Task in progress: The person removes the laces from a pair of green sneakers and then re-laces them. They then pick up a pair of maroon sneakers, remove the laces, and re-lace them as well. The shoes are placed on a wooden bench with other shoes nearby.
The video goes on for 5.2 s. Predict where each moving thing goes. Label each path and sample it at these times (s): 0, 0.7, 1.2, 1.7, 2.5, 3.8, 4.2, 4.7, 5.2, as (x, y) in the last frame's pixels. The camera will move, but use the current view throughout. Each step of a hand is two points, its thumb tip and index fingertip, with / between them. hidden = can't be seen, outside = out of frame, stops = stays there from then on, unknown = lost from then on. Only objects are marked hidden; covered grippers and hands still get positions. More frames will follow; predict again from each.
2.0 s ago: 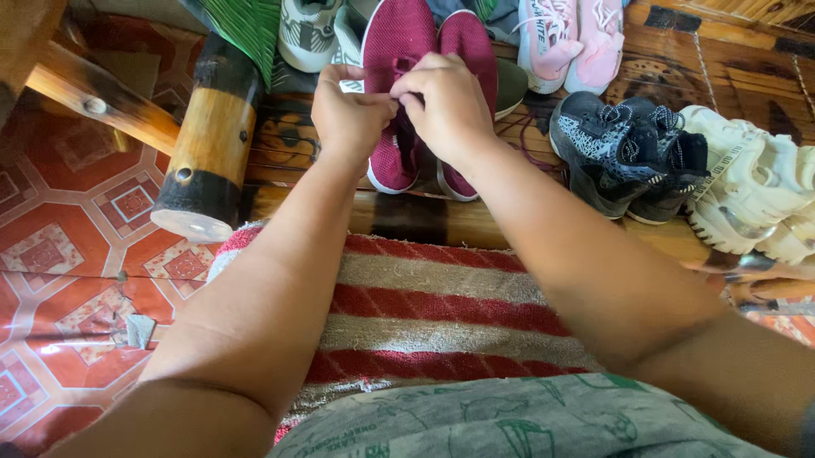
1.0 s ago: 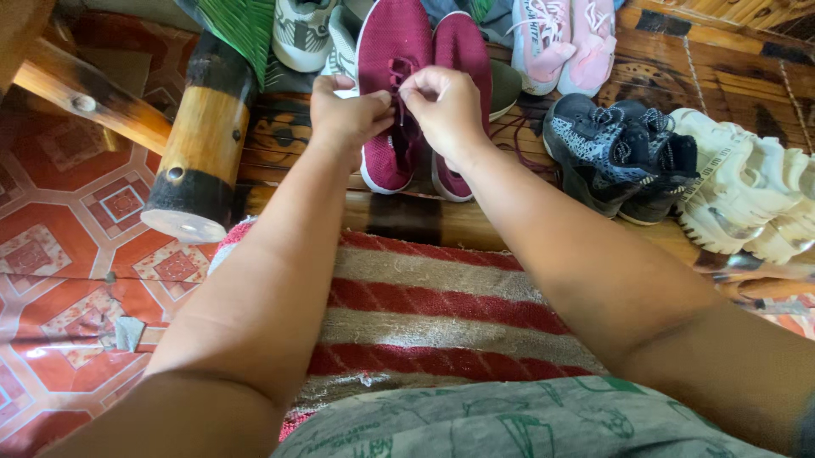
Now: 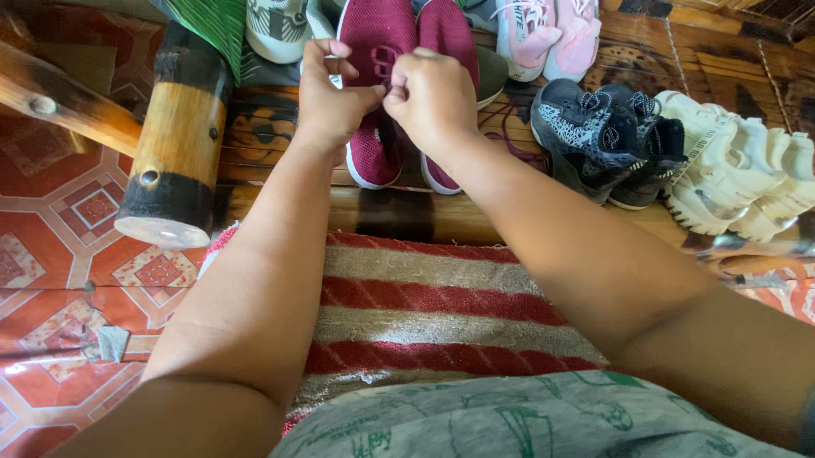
maroon shoelace: (383, 76) (394, 82) (398, 84) (408, 91) (413, 91) (404, 80) (406, 83) (400, 89) (394, 107)
left hand: (382, 94)/(344, 50) (392, 101)/(359, 54) (392, 98)/(362, 58) (392, 98)/(363, 58) (392, 98)/(370, 65) (397, 86)/(396, 74) (397, 91)/(396, 74) (386, 99)/(381, 82) (370, 165)/(379, 156)
right hand: (397, 90)/(403, 87) (408, 92)/(408, 91) (408, 100)/(404, 74) (435, 95)/(432, 96) (453, 79)/(451, 77) (396, 112)/(407, 96) (426, 85)/(427, 87) (421, 94)/(420, 89) (405, 119)/(404, 105)

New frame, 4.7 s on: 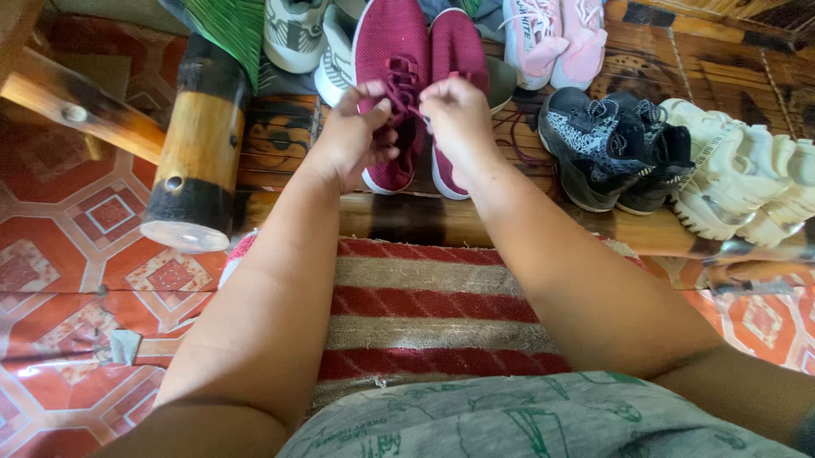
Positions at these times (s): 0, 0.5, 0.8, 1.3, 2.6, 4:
maroon shoelace: (402, 98) (396, 115) (394, 103) stops
left hand: (389, 108)/(384, 92) (373, 172)/(382, 163) (352, 118)/(360, 119) (379, 121)/(381, 117) (371, 105)/(368, 102) (351, 74)/(370, 117)
right hand: (422, 103)/(421, 98) (407, 127)/(406, 113) (385, 153)/(387, 149) (397, 145)/(417, 133) (413, 106)/(415, 108) (419, 104)/(424, 62)

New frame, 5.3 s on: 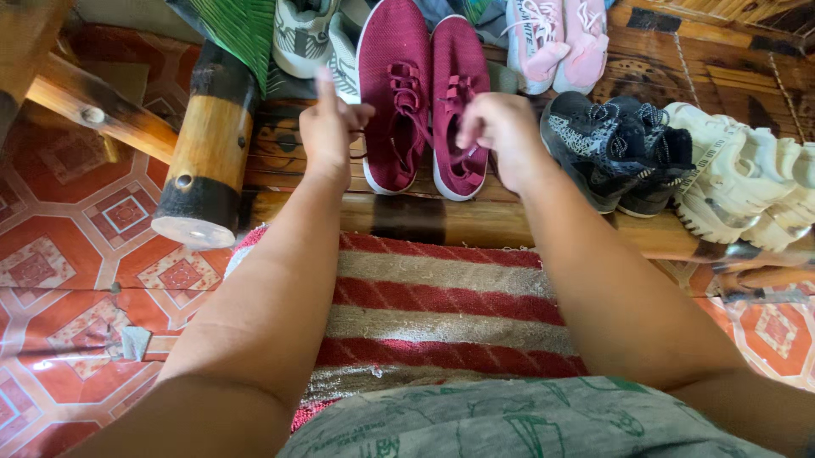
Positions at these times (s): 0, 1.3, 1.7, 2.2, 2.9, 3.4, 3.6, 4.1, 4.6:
maroon shoelace: (406, 100) (408, 107) (407, 101) (404, 98) (404, 82) (404, 82) (404, 82) (390, 74) (411, 66)
left hand: (323, 71)/(353, 114) (380, 101)/(385, 113) (329, 76)/(336, 81) (285, 88)/(260, 85) (407, 132)/(388, 100) (361, 106)/(352, 101) (371, 112)/(360, 102) (395, 102)/(385, 85) (397, 86)/(392, 88)
right hand: (474, 112)/(471, 124) (432, 114)/(430, 117) (462, 107)/(469, 113) (552, 94)/(567, 106) (418, 118)/(430, 92) (432, 118)/(452, 91) (422, 120)/(431, 84) (393, 85)/(395, 84) (428, 52)/(429, 27)

